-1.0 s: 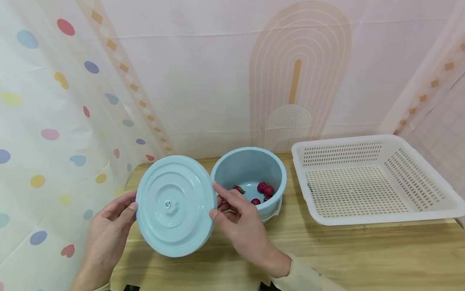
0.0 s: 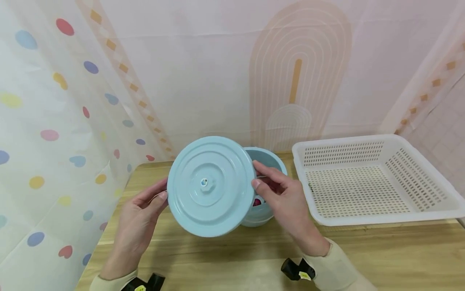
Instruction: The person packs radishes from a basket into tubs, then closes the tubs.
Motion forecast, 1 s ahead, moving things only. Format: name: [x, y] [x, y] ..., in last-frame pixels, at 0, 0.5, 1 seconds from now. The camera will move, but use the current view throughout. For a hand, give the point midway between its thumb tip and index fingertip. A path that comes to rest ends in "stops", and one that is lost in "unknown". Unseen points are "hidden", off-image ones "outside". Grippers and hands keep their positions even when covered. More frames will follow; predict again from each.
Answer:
light blue round lid: [211, 186] [226, 180] [238, 175]
left hand: [159, 185] [173, 182] [184, 179]
right hand: [243, 173] [258, 166] [267, 162]

